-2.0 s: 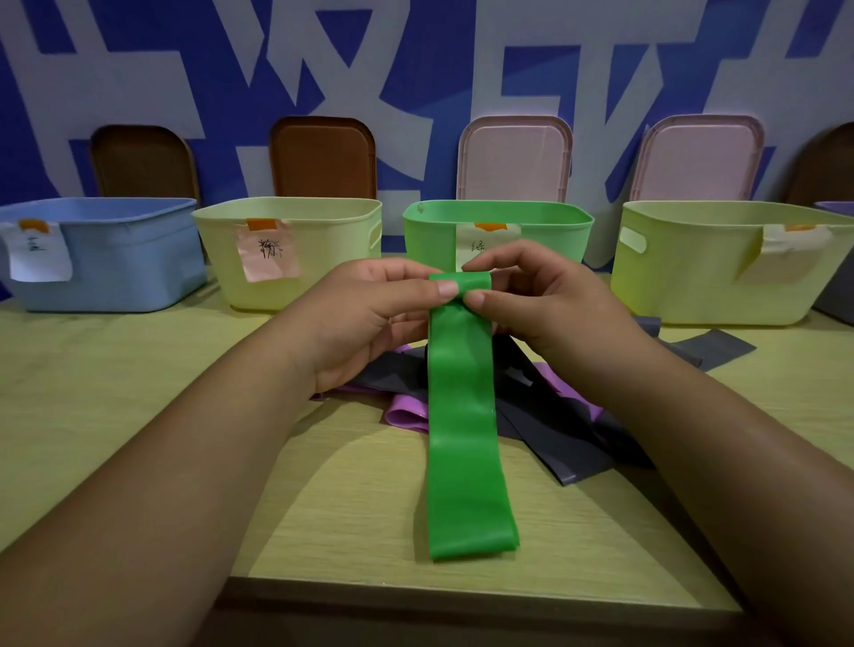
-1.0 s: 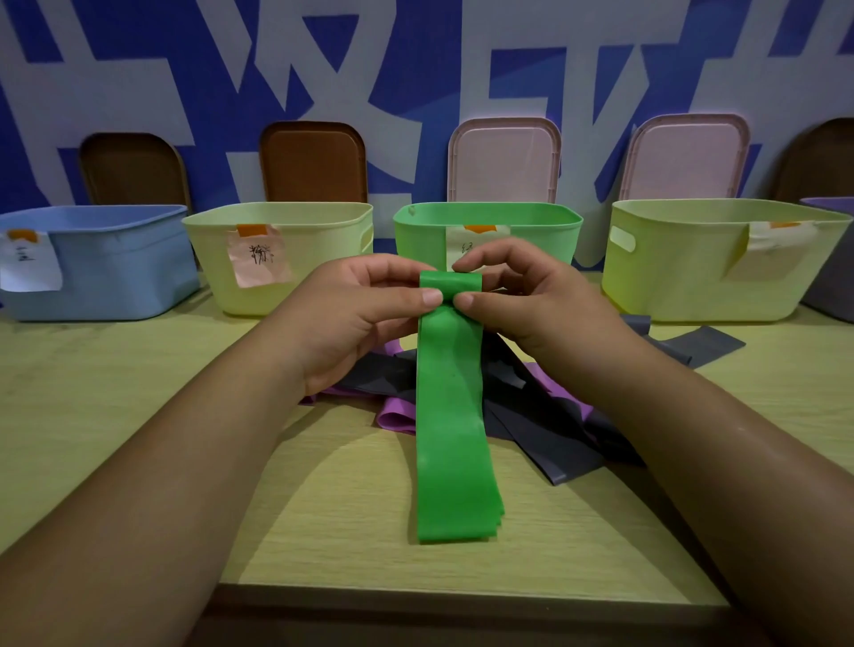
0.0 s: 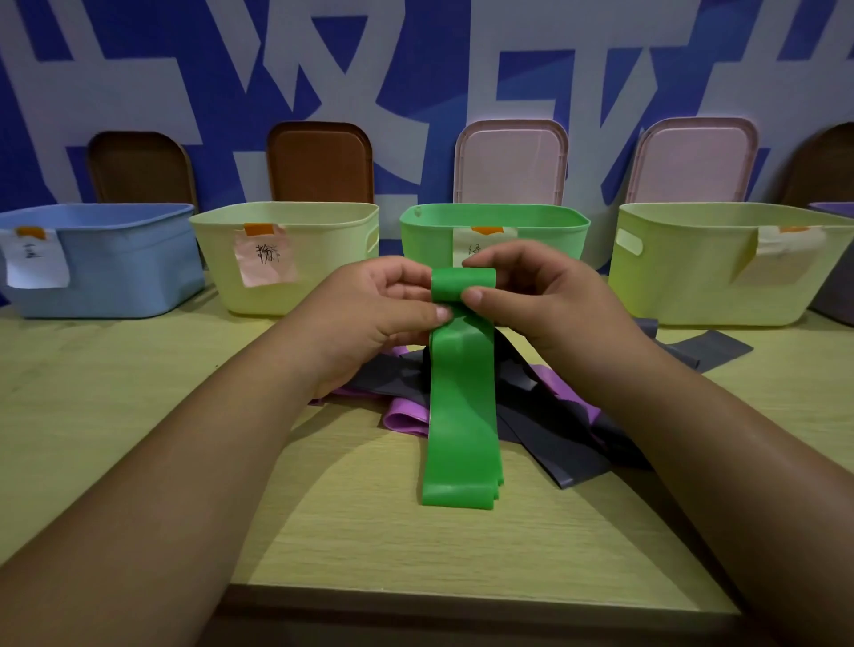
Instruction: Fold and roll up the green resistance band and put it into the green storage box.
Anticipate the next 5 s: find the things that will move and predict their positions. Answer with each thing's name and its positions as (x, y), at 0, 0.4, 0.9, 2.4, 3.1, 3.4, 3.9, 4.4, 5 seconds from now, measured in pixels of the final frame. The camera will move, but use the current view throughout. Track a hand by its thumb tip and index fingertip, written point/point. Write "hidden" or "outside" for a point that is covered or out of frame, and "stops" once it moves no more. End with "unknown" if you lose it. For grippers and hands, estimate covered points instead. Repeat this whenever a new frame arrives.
green resistance band: (463, 380) (457, 373) (456, 359) (453, 336) (459, 324) (461, 318) (451, 315) (447, 317) (456, 309)
left hand: (442, 322)/(444, 292) (457, 315)/(453, 282) (442, 303)/(441, 263) (438, 293)/(440, 261) (443, 301)/(452, 269) (448, 311)/(454, 268) (441, 314)/(451, 272) (439, 293)/(448, 268) (446, 296)/(448, 268)
right hand: (471, 299)/(470, 272) (466, 313)/(479, 284) (479, 279)/(467, 272) (471, 291)/(469, 263) (481, 298)/(477, 258) (480, 295)/(483, 256) (478, 295)/(482, 261) (465, 303)/(474, 262) (476, 282)/(477, 253)

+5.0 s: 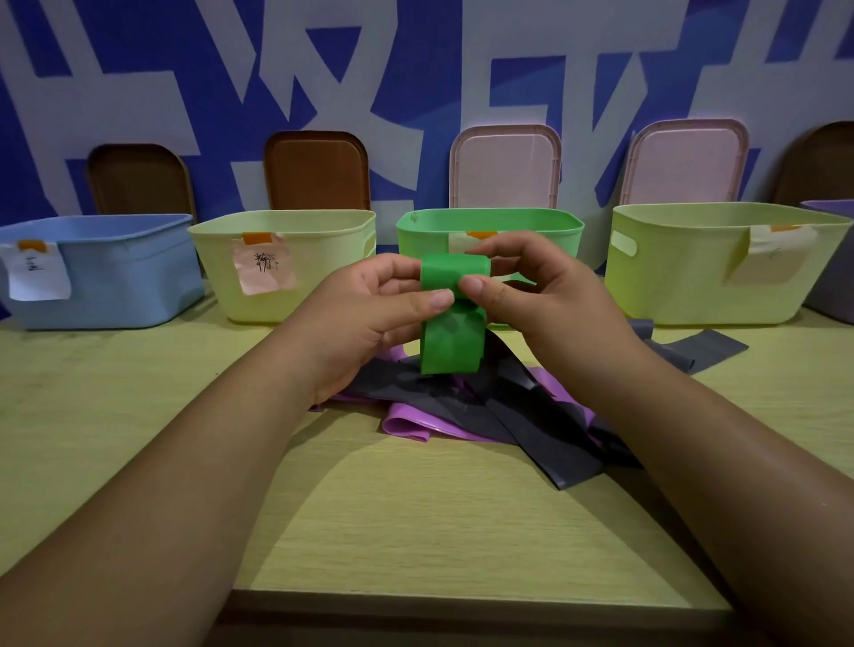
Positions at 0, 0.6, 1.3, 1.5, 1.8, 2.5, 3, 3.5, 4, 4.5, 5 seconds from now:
green resistance band: (452, 313) (452, 312) (460, 305) (460, 297) (471, 277) (446, 278) (434, 269) (431, 289) (439, 306) (483, 137) (527, 253)
left hand: (442, 302)/(443, 274) (438, 313)/(444, 271) (439, 315)/(443, 280) (437, 304)/(441, 270) (437, 307)/(439, 274) (433, 277)/(435, 273) (438, 278)/(423, 257) (442, 289)/(417, 276) (444, 316)/(408, 318) (506, 144)/(455, 166) (542, 255)/(519, 262)
right hand: (471, 287)/(471, 258) (471, 288)/(476, 263) (459, 325)/(459, 264) (458, 320)/(459, 277) (458, 306)/(482, 272) (444, 319)/(469, 279) (484, 293)/(464, 265) (483, 299)/(460, 278) (485, 331)/(461, 315) (557, 166)/(540, 149) (579, 214)/(568, 212)

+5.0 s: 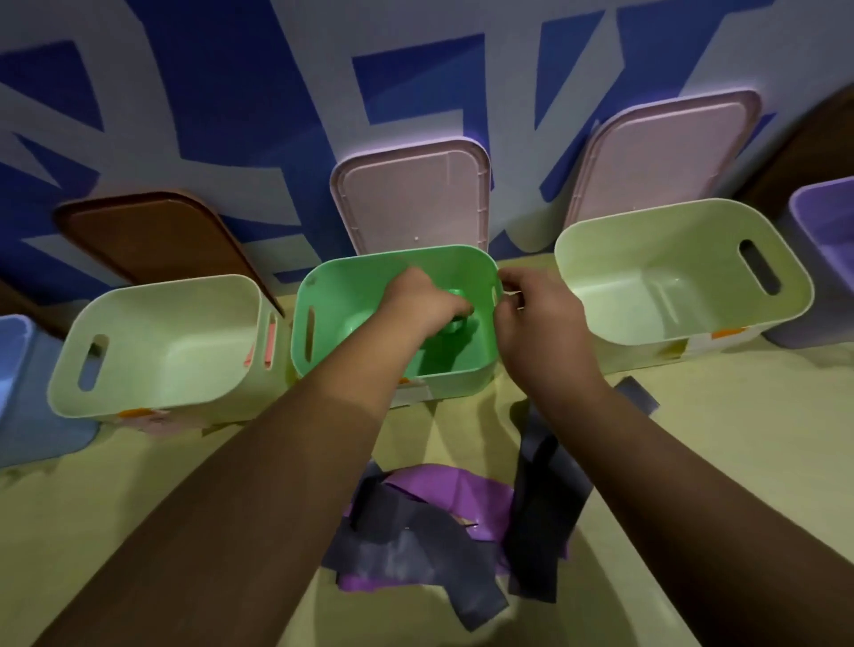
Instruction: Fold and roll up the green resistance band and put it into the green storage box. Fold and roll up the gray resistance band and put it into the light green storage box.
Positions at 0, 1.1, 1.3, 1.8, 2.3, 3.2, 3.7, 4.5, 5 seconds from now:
gray resistance band: (438, 538) (438, 538) (436, 534) (442, 531) (480, 500) (446, 571) (530, 482) (508, 493) outside
gray resistance band: (374, 556) (374, 556) (374, 556) (374, 556) (374, 556) (374, 556) (374, 556) (390, 530) outside
left hand: (472, 308)/(448, 308) (410, 437)/(410, 450) (402, 510)/(408, 497) (401, 496)/(393, 493) (363, 500)/(354, 487) (371, 510)/(379, 505) (476, 612)/(460, 544) (377, 494)/(401, 489) outside
right hand: (508, 298)/(498, 275) (499, 402)/(492, 395) (450, 460)/(440, 454) (429, 502)/(437, 507) (482, 467)/(489, 456) (402, 567)/(394, 513) (532, 424)/(526, 415) (538, 429)/(541, 439) outside

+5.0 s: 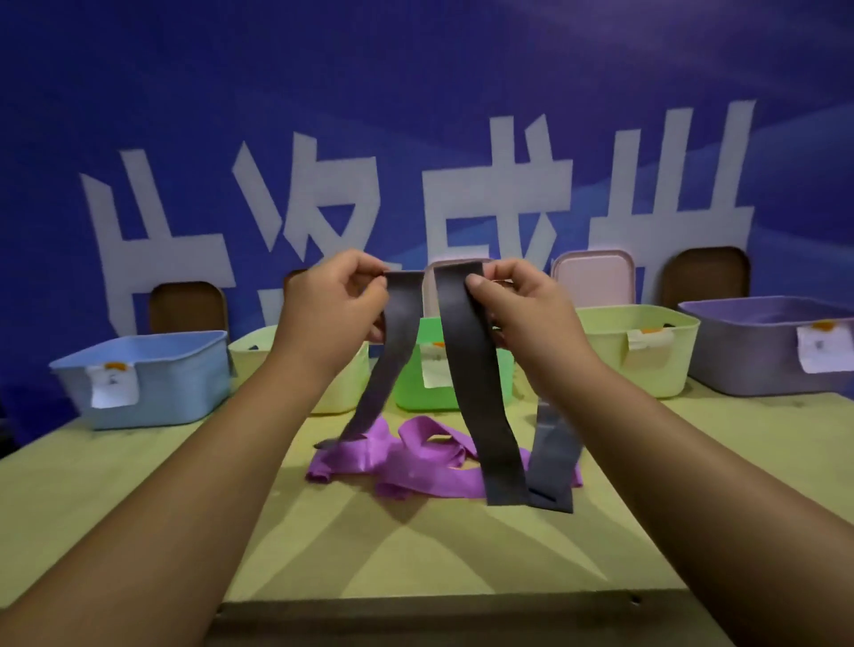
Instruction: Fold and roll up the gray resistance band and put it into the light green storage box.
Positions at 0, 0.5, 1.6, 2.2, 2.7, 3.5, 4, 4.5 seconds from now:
gray resistance band: (478, 387) (435, 391) (448, 402) (475, 419) (456, 432) (456, 438) (449, 430) (466, 404)
gray resistance band: (388, 363) hidden (425, 408) (459, 421) (427, 415) (424, 434) (405, 403) (403, 400)
left hand: (374, 282)/(386, 275) (396, 219)/(403, 216) (402, 243)/(420, 236) (420, 262)/(440, 253) (430, 310)/(450, 270) (420, 337)/(444, 289) (369, 309)/(389, 280) (374, 287)/(387, 295)
right hand: (472, 277)/(472, 284) (445, 227)/(433, 244) (454, 248)/(440, 274) (456, 262)/(433, 274) (457, 289)/(442, 292) (456, 310)/(448, 332) (454, 314)/(442, 330) (458, 287)/(447, 299)

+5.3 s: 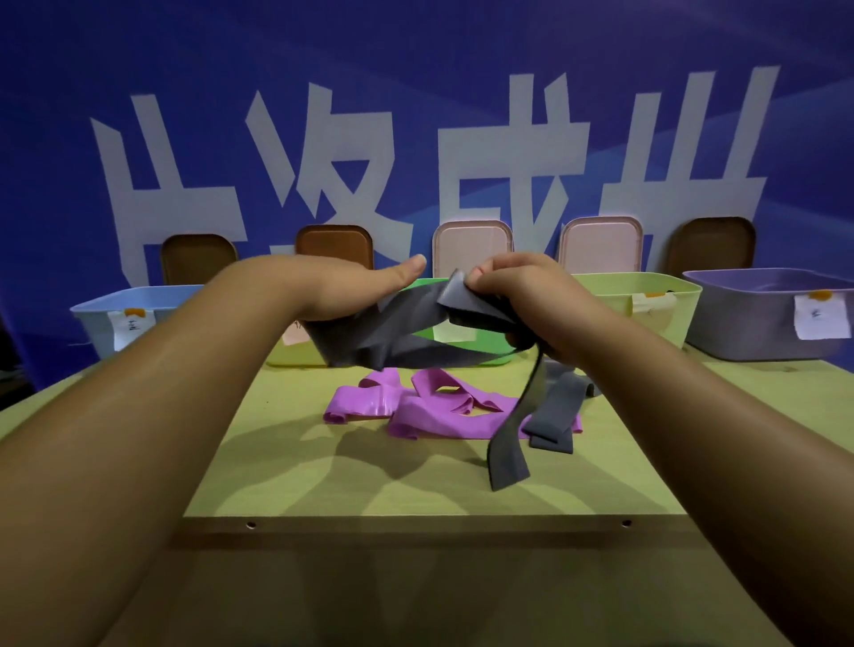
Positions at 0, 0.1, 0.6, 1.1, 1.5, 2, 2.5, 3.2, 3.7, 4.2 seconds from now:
gray resistance band: (534, 367) (516, 359) (496, 357) (486, 332) (499, 372) (496, 377) (503, 380) (505, 383) (508, 388) (510, 394)
gray resistance band: (374, 337) (408, 332) (459, 343) (445, 335) (467, 350) (470, 355) (474, 358) (475, 363) (481, 366) (482, 368)
left hand: (428, 250)/(383, 307) (427, 246)/(407, 299) (428, 239)/(437, 237) (431, 226)/(442, 218) (457, 235)/(468, 232) (462, 255)/(470, 250) (465, 261)/(472, 256) (467, 265)/(471, 262) (471, 271)/(477, 269) (475, 278)/(481, 276)
right hand: (470, 281)/(469, 298) (468, 271)/(464, 288) (474, 241)/(461, 259) (507, 224)/(494, 231) (498, 241)/(487, 248) (496, 245)/(482, 254) (493, 250)/(469, 267) (491, 255)/(465, 279) (493, 262)/(471, 285) (496, 273)/(473, 308)

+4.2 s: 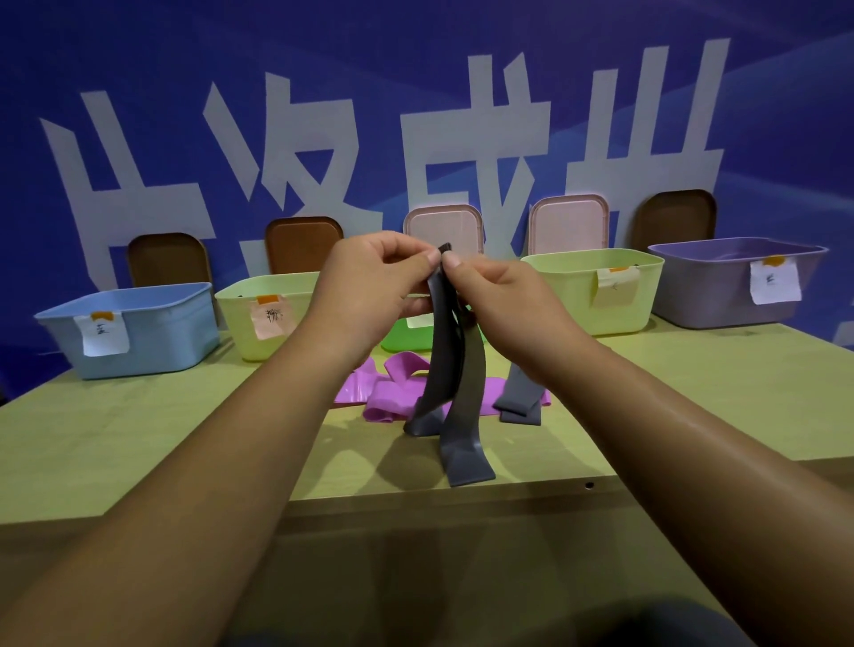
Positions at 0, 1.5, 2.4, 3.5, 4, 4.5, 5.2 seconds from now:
gray resistance band: (470, 370) (501, 362) (462, 318) (455, 324) (463, 333) (471, 349) (493, 339)
gray resistance band: (442, 347) (416, 338) (425, 316) (433, 330) (435, 340) hidden hidden
left hand: (430, 259)/(436, 257) (413, 234)/(433, 215) (397, 173)/(433, 160) (421, 175)/(438, 162) (426, 181)/(441, 166) (426, 177)/(444, 168) (473, 201)/(481, 188)
right hand: (449, 253)/(430, 289) (476, 236)/(474, 256) (452, 198)/(436, 206) (455, 185)/(457, 205) (456, 185)/(464, 210) (459, 174)/(433, 218) (499, 195)/(472, 222)

